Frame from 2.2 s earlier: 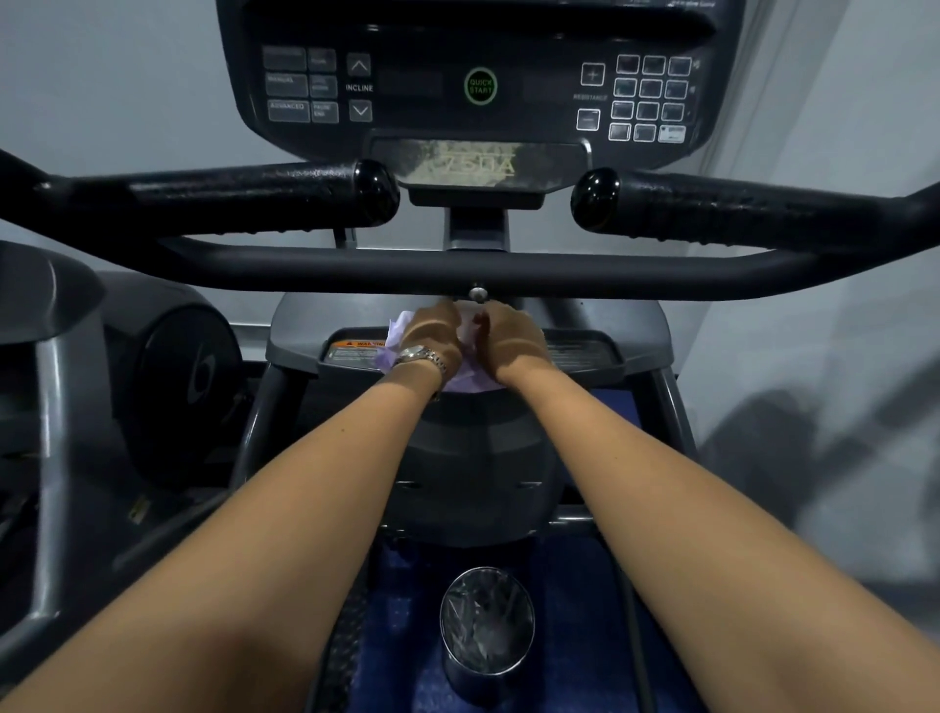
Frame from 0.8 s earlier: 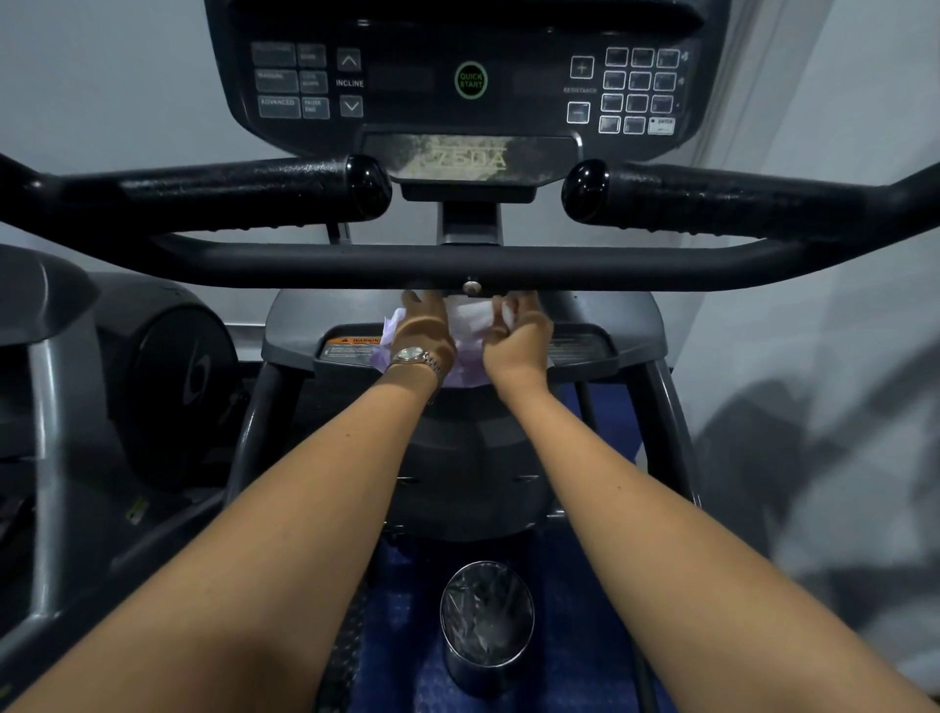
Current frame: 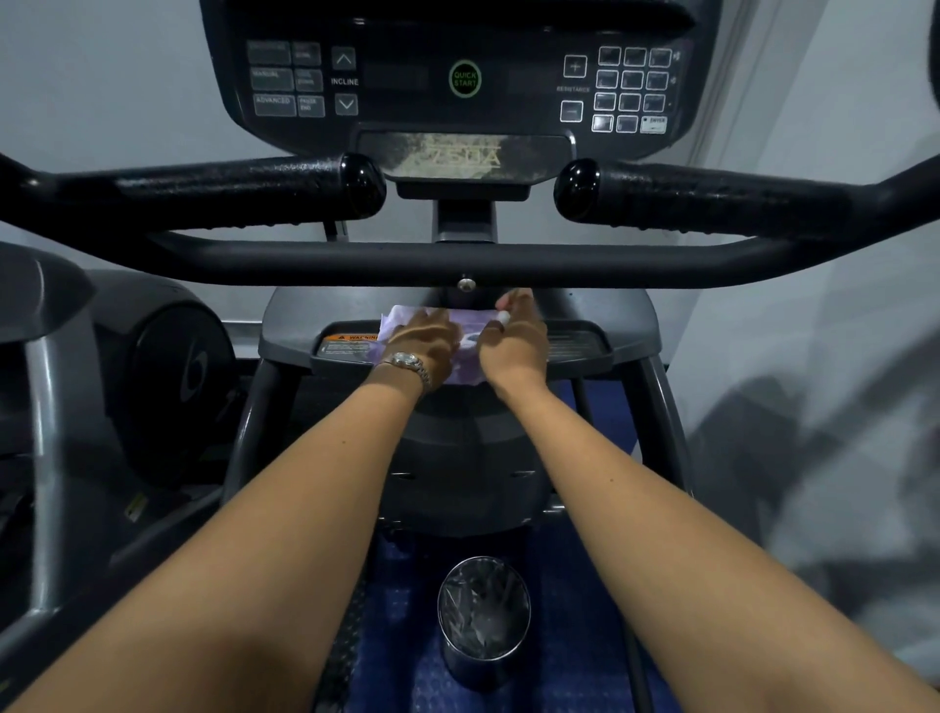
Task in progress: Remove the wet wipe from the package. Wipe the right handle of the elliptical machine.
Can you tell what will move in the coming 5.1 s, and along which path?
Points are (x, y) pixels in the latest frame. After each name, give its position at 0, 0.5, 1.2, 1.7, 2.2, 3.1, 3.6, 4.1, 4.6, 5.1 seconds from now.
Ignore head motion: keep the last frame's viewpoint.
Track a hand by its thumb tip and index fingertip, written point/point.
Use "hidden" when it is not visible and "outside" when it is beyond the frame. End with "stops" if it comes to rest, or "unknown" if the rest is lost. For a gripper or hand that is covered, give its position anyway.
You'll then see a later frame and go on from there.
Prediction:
white wet wipe: (502, 318) (498, 339) outside hidden hidden hidden hidden hidden hidden hidden
left hand: (453, 352)/(437, 348) (482, 384)/(493, 368) outside unknown
right hand: (498, 320)/(499, 305) (493, 358)/(497, 337) outside unknown

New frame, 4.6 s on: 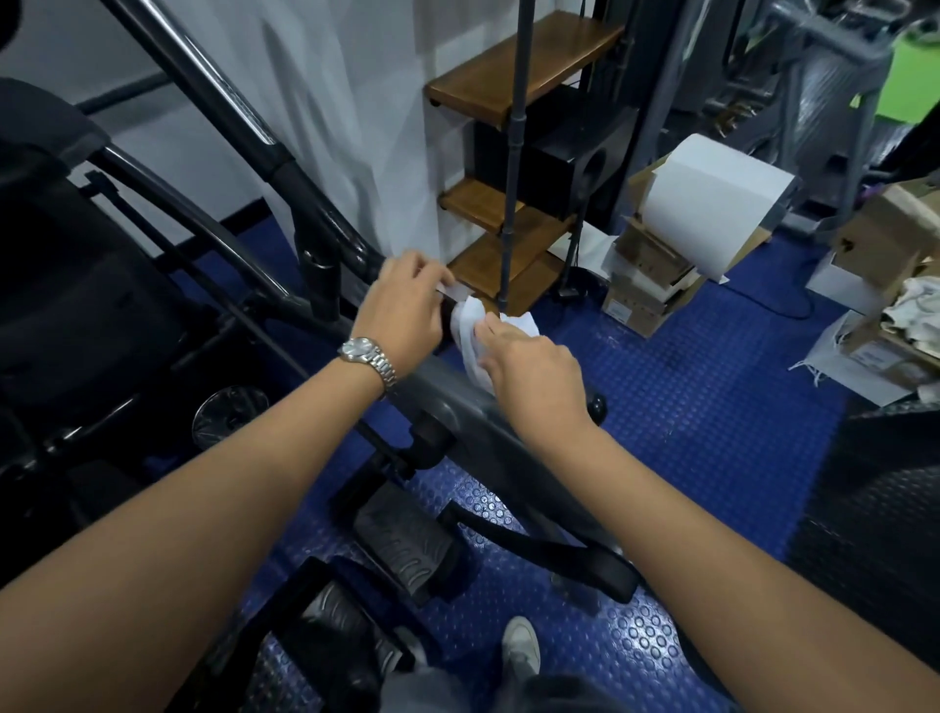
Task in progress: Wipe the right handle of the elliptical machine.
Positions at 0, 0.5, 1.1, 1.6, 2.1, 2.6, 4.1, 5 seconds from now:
white wet wipe: (482, 335) (460, 314) (467, 340) (537, 382) (554, 390) (519, 367) (364, 272) (349, 251)
left hand: (434, 294)/(445, 282) (407, 271)/(414, 263) (437, 286)/(419, 277) (432, 285)/(415, 280) (436, 281)/(419, 279) (439, 296)/(427, 284) (279, 180)/(216, 110) (277, 233)/(293, 191)
right hand: (501, 349)/(493, 331) (488, 371)/(470, 340) (464, 337)/(474, 311) (507, 355)/(528, 374) (539, 364)/(566, 391) (492, 341)/(532, 371) (410, 290)/(376, 259) (371, 256)/(366, 243)

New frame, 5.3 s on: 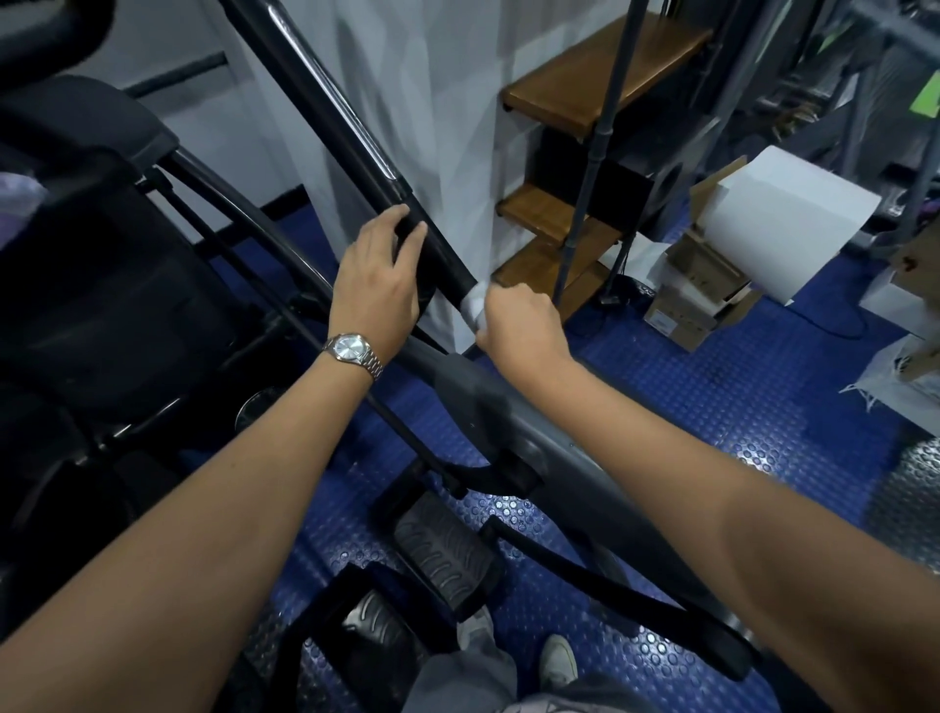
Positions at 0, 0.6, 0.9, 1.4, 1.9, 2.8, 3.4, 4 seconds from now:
white wet wipe: (474, 306) (481, 316) (424, 251) (419, 243) (465, 309) (440, 284) (324, 92) (335, 111)
left hand: (391, 271)/(410, 227) (365, 234)/(390, 197) (329, 179)/(329, 115) (295, 162)/(312, 102) (305, 161)/(311, 99) (367, 188)/(330, 133) (268, 115)/(249, 57) (179, 34)/outside
right hand: (499, 317)/(498, 318) (449, 317)/(493, 301) (403, 245)/(432, 247) (398, 243)/(425, 190) (490, 303)/(470, 244) (453, 267)/(450, 246) (324, 114)/(316, 50) (341, 142)/(291, 82)

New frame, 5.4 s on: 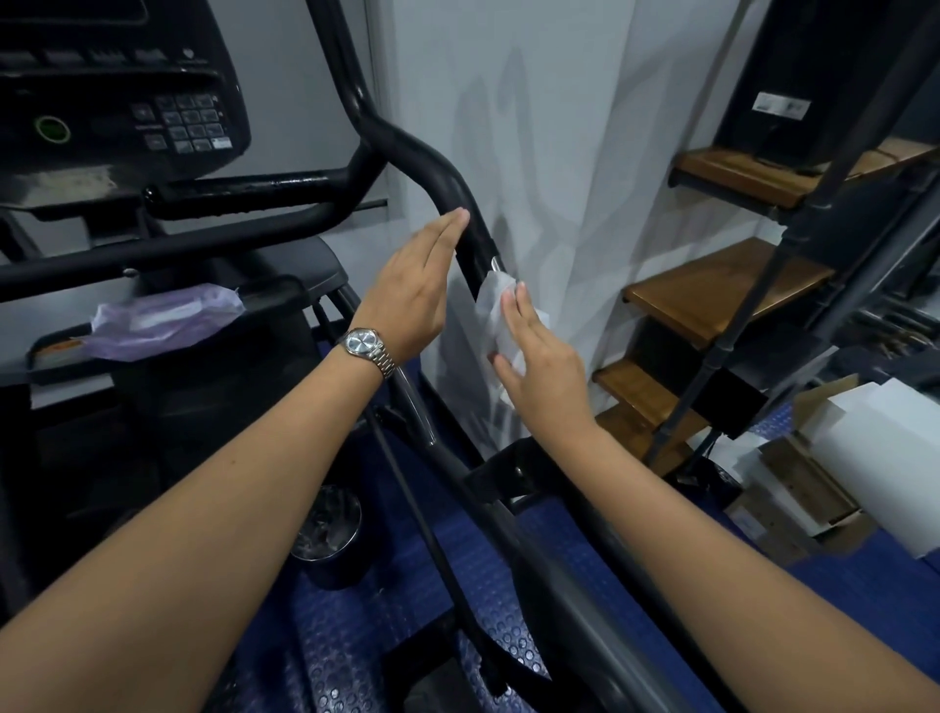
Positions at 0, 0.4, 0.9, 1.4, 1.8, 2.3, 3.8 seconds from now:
white wet wipe: (501, 316) (437, 181) (401, 162) (416, 174) (414, 165) (392, 155) (383, 108)
left hand: (427, 272)/(454, 214) (399, 261)/(424, 202) (389, 239)/(406, 176) (395, 232)/(409, 168) (392, 219)/(405, 168) (355, 178)/(372, 138) (294, 192)/(304, 143)
right hand: (497, 358)/(510, 289) (438, 197)/(455, 143) (423, 177)/(421, 164) (434, 181)/(423, 157) (427, 183)/(417, 155) (406, 144)/(401, 151) (363, 143)/(359, 133)

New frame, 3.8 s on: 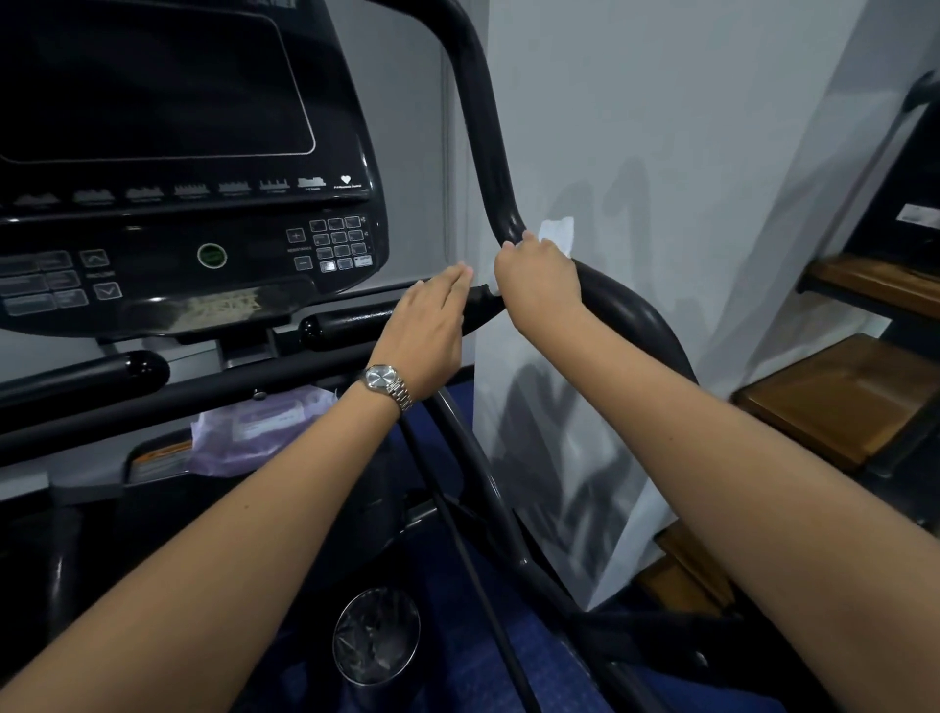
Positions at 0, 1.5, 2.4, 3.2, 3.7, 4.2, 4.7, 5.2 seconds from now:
white wet wipe: (554, 237) (423, 308) (366, 306) (410, 308) (386, 313) (452, 287) (446, 294) (370, 318)
left hand: (449, 320)/(463, 270) (345, 318)/(333, 317) (304, 324)/(289, 262) (315, 308)/(314, 281) (317, 308)/(320, 289) (300, 311)/(301, 290) (299, 306)/(303, 283) (310, 318)/(320, 300)
right hand: (529, 271)/(520, 259) (437, 327)/(402, 299) (345, 320)/(330, 320) (400, 326)/(380, 296) (378, 308)/(403, 287) (457, 289)/(467, 291) (442, 283)/(449, 279) (348, 316)/(381, 339)

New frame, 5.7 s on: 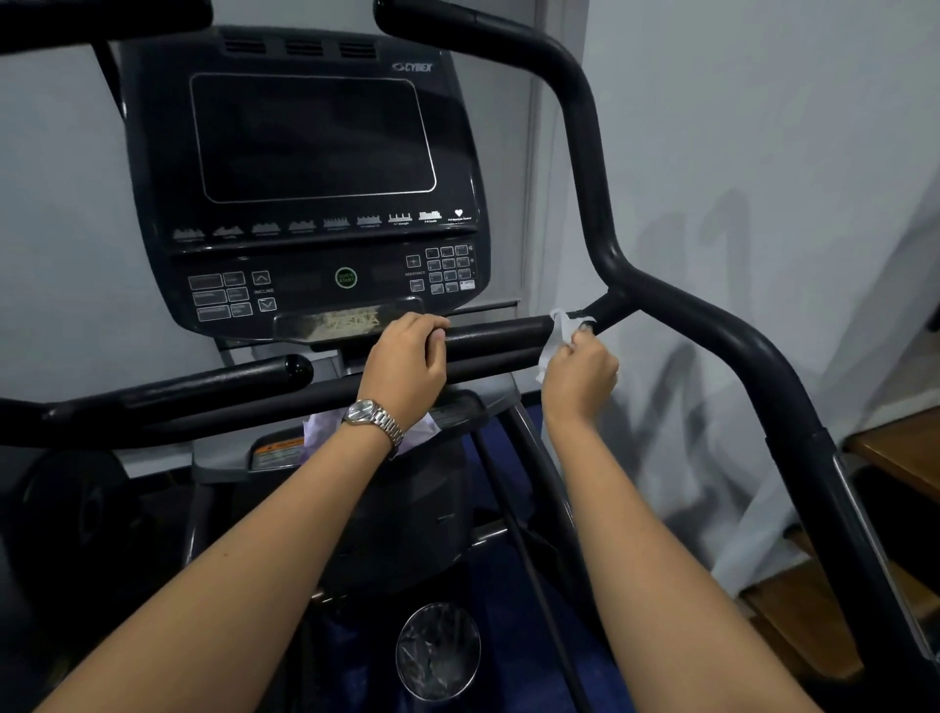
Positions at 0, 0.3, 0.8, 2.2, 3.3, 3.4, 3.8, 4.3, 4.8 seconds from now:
white wet wipe: (561, 338) (473, 311) (536, 305) (579, 256) (560, 155) (562, 161) (572, 125) (563, 87) (558, 78)
left hand: (435, 329)/(445, 321) (427, 321)/(441, 324) (490, 302)/(495, 303) (573, 311)/(563, 324) (567, 317)/(575, 294) (563, 316)/(577, 291) (560, 315)/(558, 306) (554, 317)/(554, 312) (548, 318)/(547, 311)
right hand: (577, 351)/(568, 345) (452, 329)/(449, 338) (574, 319)/(562, 324) (609, 252)/(600, 253) (593, 168)/(578, 166) (593, 174)/(579, 174) (575, 138)/(589, 107) (562, 105)/(571, 107) (572, 87)/(575, 60)

